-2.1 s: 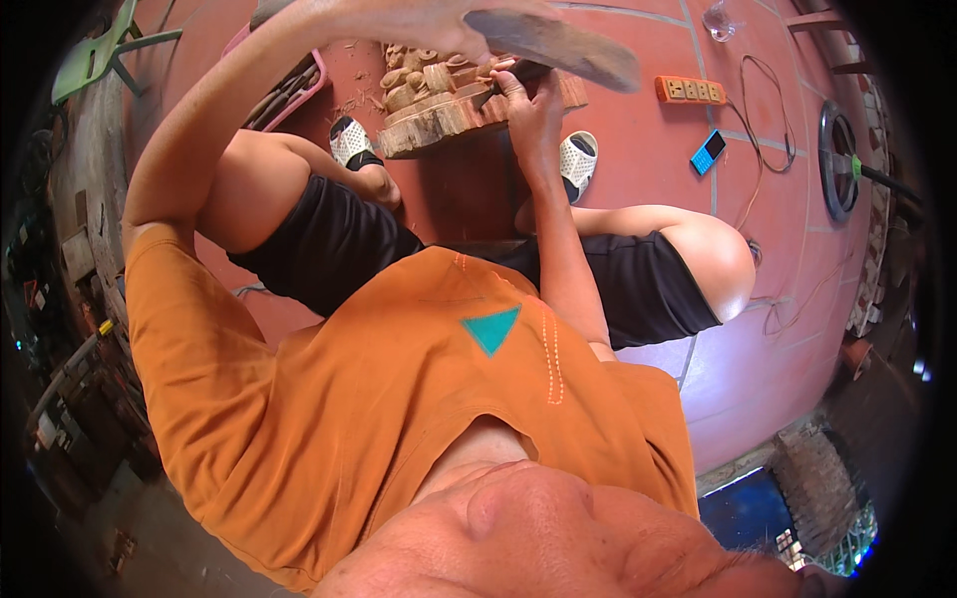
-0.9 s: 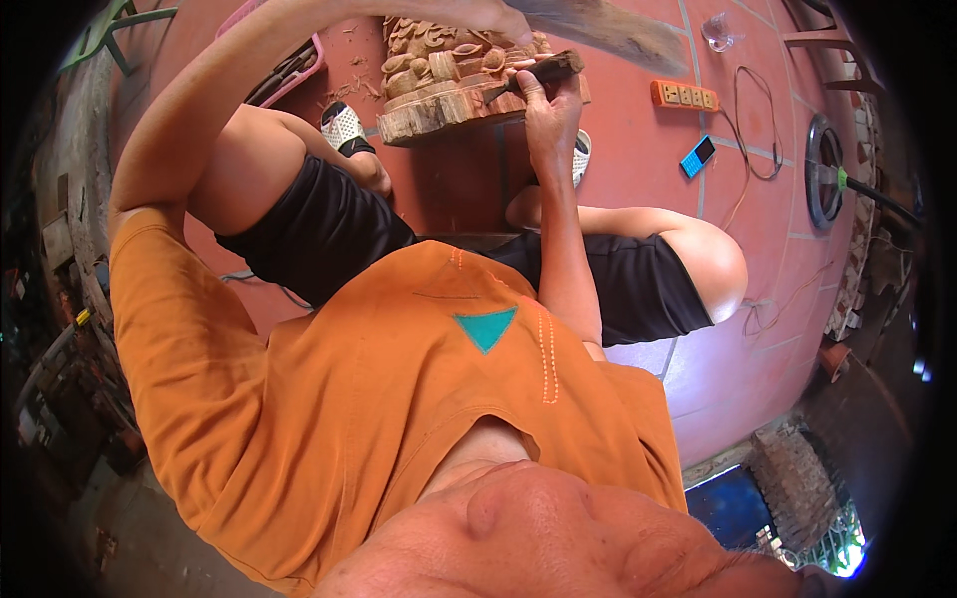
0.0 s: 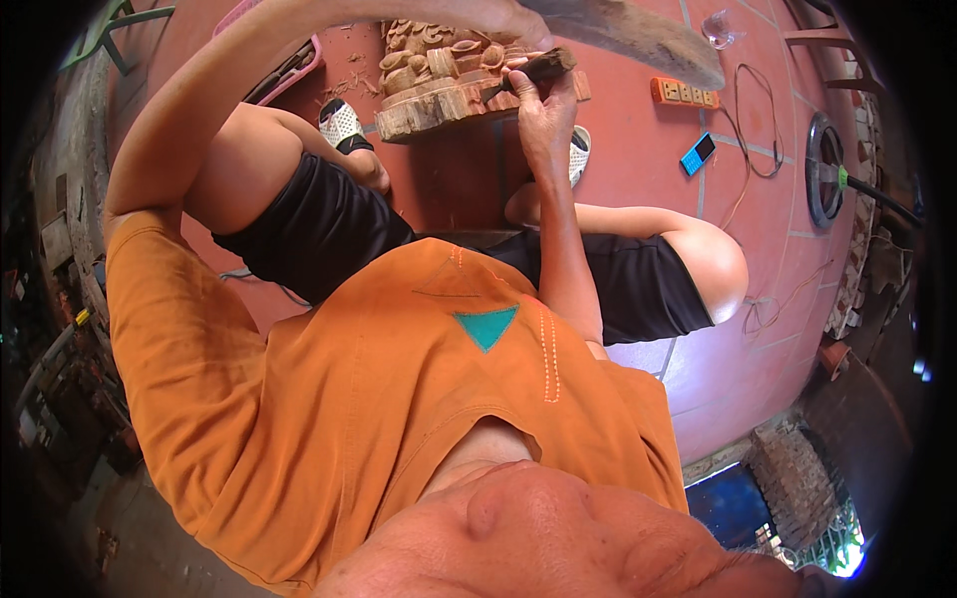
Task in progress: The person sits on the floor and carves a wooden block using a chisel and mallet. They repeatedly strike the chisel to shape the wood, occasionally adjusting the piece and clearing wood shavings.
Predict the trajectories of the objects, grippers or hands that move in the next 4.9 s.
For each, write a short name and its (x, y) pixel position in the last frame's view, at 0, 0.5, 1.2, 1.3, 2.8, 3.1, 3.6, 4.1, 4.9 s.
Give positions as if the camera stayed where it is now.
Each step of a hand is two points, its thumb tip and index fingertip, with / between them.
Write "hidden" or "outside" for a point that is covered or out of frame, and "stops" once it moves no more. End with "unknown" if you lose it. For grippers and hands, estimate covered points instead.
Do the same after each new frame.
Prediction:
flat wooden mallet: (621, 30) (621, 31) (565, 59) (565, 57) (579, 35) (605, 33) (600, 39) (600, 50) (611, 52)
dark-handled chisel: (532, 72) (541, 74) (533, 84) (532, 83) (532, 76) (543, 80) (544, 84) (543, 88) (533, 87)
left hand: (520, 46)/outside (540, 40)/outside (502, 61)/(578, 15) (497, 62)/(573, 18) (505, 44)/outside (525, 46)/outside (525, 50)/outside (524, 56)/(592, 8) (518, 64)/(586, 13)
right hand: (513, 74)/(524, 60) (525, 71)/(536, 59) (518, 80)/(527, 72) (517, 80)/(526, 73) (513, 77)/(524, 65) (528, 80)/(537, 66) (528, 82)/(540, 70) (527, 87)/(538, 75) (515, 85)/(526, 74)

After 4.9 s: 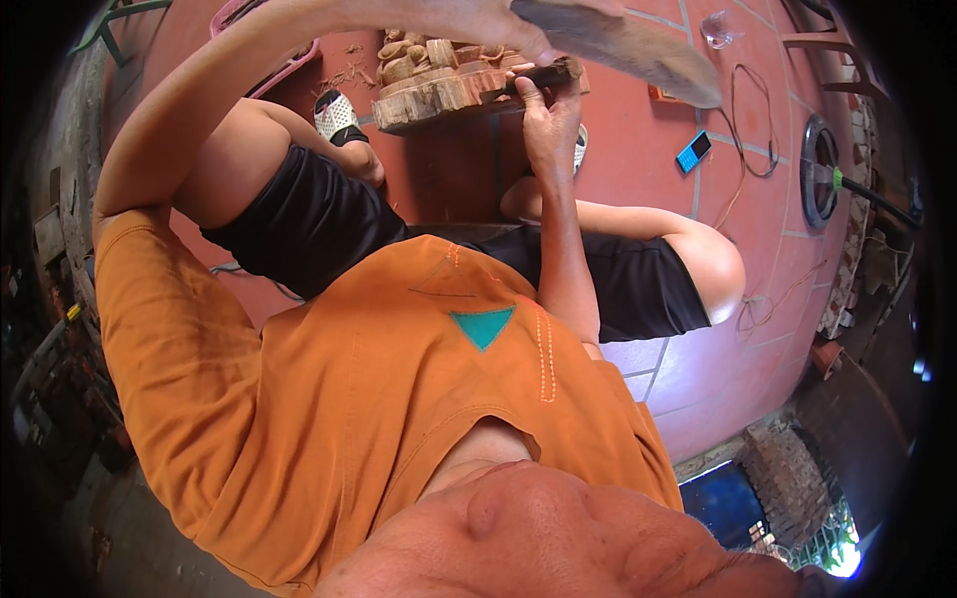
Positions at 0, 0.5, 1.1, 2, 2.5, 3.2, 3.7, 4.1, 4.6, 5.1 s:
flat wooden mallet: (618, 43) (589, 25) (565, 40) (598, 33) (597, 40) (602, 48) (574, 33) (591, 35) (572, 32) (572, 38)
left hand: (524, 52)/(592, 5) (512, 33)/outside (492, 44)/(575, 8) (514, 43)/outside (512, 42)/outside (511, 64)/(586, 12) (494, 41)/outside (516, 47)/outside (499, 39)/outside (484, 48)/(569, 2)

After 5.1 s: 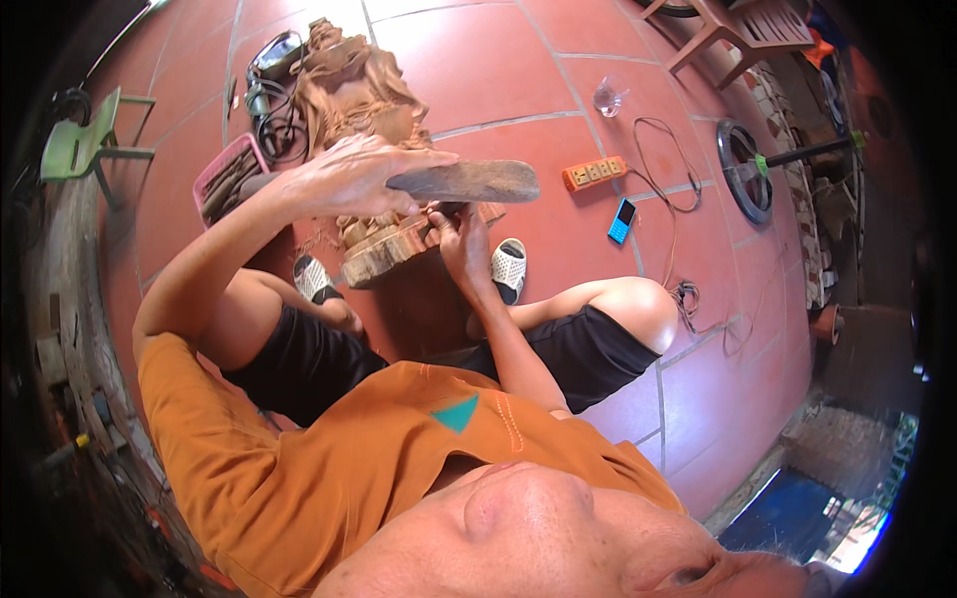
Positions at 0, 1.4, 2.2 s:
flat wooden mallet: (465, 182) (472, 162) (439, 156)
left hand: (406, 211)/(456, 154) (415, 196)/(459, 136) (393, 187)/(432, 128)
right hand: (432, 213)/(442, 200) (430, 212)/(442, 197) (451, 208)/(458, 193)

